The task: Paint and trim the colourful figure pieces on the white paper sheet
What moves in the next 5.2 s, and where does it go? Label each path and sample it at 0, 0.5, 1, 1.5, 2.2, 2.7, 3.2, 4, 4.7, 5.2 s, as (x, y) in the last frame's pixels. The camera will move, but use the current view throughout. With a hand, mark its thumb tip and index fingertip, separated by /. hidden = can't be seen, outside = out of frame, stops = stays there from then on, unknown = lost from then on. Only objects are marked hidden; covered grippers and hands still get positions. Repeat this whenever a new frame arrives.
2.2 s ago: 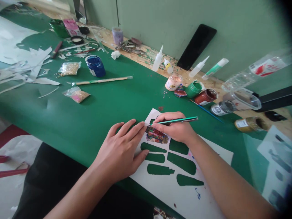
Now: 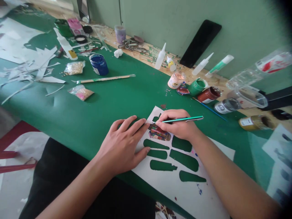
green craft knife: (179, 120) (180, 120) (189, 113) (168, 125) (234, 144) (250, 166) (248, 178) (241, 170) (228, 177) (225, 176)
white paper sheet with colourful figures and cut-outs: (184, 170) (184, 170) (184, 170) (185, 171) (196, 211) outside outside outside outside outside
left hand: (148, 145)/(150, 125) (148, 145)/(150, 125) (148, 145)/(150, 125) (147, 146)/(149, 122) (188, 154)/(168, 157) (187, 156)/(166, 163) (181, 169)/(163, 178) (169, 170)/(159, 176) (169, 172)/(153, 178) (169, 170)/(155, 177)
right hand: (158, 123)/(160, 126) (158, 124)/(161, 127) (163, 114)/(166, 117) (158, 121)/(160, 124) (181, 138)/(211, 133) (192, 143)/(227, 153) (193, 160)/(230, 170) (197, 156)/(229, 166) (186, 163)/(211, 173) (189, 161)/(213, 171)

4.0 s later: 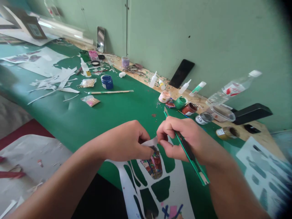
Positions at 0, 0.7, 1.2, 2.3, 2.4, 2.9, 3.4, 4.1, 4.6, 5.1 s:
green craft knife: (184, 145) (179, 150) (178, 150) (172, 143) (172, 141) (164, 130) (170, 120) (164, 124) stops
white paper sheet with colourful figures and cut-outs: (154, 189) (152, 191) (153, 190) (152, 190) (151, 188) (138, 176) (131, 163) (131, 158) stops
left hand: (149, 152)/(142, 157) (149, 153)/(138, 156) (148, 152)/(139, 156) (149, 151)/(141, 155) (149, 148)/(140, 153) (137, 122)/(137, 120) (144, 145)/(146, 138) (144, 141)/(148, 131) (144, 141)/(147, 129) (144, 140)/(147, 128)
right hand: (166, 142)/(176, 140) (159, 147)/(169, 146) (162, 146)/(170, 145) (155, 144)/(165, 139) (155, 141)/(167, 138) (155, 127)/(160, 125) (158, 113)/(152, 116) (150, 125)/(149, 127) stops

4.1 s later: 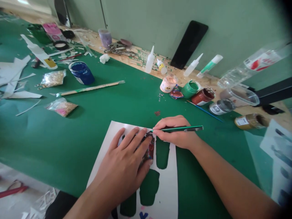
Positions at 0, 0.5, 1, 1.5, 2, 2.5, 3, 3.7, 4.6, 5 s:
green craft knife: (176, 129) (175, 130) (176, 132) (177, 133) (178, 132) (180, 133) (181, 133) (189, 118) (186, 126) (183, 131)
white paper sheet with colourful figures and cut-outs: (136, 186) (136, 186) (136, 186) (136, 186) (136, 186) (136, 186) (136, 186) (128, 182) (100, 162) (106, 129)
right hand: (155, 132)/(154, 134) (154, 133)/(153, 134) (154, 134)/(154, 137) (155, 135)/(157, 138) (157, 136)/(158, 138) (158, 135)/(162, 139) (159, 135)/(164, 139) (172, 115)/(169, 116) (163, 129)/(164, 130) (158, 135)/(159, 136)

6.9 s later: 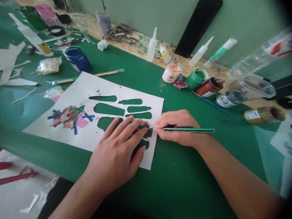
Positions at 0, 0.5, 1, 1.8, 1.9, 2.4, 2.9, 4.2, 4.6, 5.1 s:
green craft knife: (182, 130) (184, 129) (186, 130) (189, 131) (189, 131) (195, 114) (171, 132) (190, 141) (172, 138) (171, 140)
white paper sheet with colourful figures and cut-outs: (98, 116) (98, 116) (98, 116) (98, 116) (98, 116) (98, 116) (93, 117) (133, 109) stops
right hand: (155, 130)/(160, 135) (156, 131)/(162, 136) (158, 131)/(165, 137) (159, 132)/(166, 137) (159, 132)/(165, 136) (174, 106)/(167, 105) (151, 137)/(162, 131) (167, 132)/(147, 117) (141, 143)/(141, 142) (142, 143)/(143, 148)

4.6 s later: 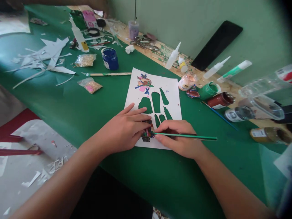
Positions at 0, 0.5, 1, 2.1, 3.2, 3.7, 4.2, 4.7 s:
green craft knife: (184, 136) (182, 137) (181, 137) (182, 142) (184, 149) (193, 140) (190, 133) (193, 128)
white paper sheet with colourful figures and cut-outs: (153, 108) (152, 107) (152, 107) (152, 107) (152, 107) (152, 107) (153, 108) (119, 115)
left hand: (143, 129)/(153, 129) (147, 131)/(155, 126) (147, 132)/(155, 126) (148, 132)/(156, 127) (148, 132)/(156, 128) (149, 133)/(156, 127) (141, 128)/(149, 128) (154, 145)/(153, 130)
right hand: (156, 136)/(155, 135) (156, 136)/(156, 140) (155, 139)/(155, 140) (156, 140)/(158, 144) (157, 139)/(161, 148) (162, 132)/(166, 138) (160, 134)/(164, 137) (174, 113)/(175, 113)

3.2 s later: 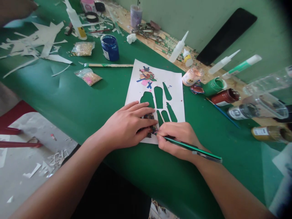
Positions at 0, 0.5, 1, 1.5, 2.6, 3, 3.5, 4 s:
green craft knife: (188, 147) (198, 137) (195, 130) (198, 125) (195, 121) (194, 121) (194, 124) (194, 125)
white paper sheet with colourful figures and cut-outs: (155, 102) (155, 102) (156, 103) (120, 109) (128, 152) (127, 145) stops
left hand: (151, 128)/(158, 124) (151, 129)/(159, 123) (143, 124)/(151, 124) (156, 142)/(155, 126) (159, 139)/(163, 124) stops
right hand: (160, 135)/(163, 144) (165, 128)/(169, 135) (163, 130)/(167, 134) (178, 109)/(179, 109) (170, 120)/(170, 122) (168, 120)/(169, 122) (168, 122)/(170, 125) (169, 122)/(173, 127)

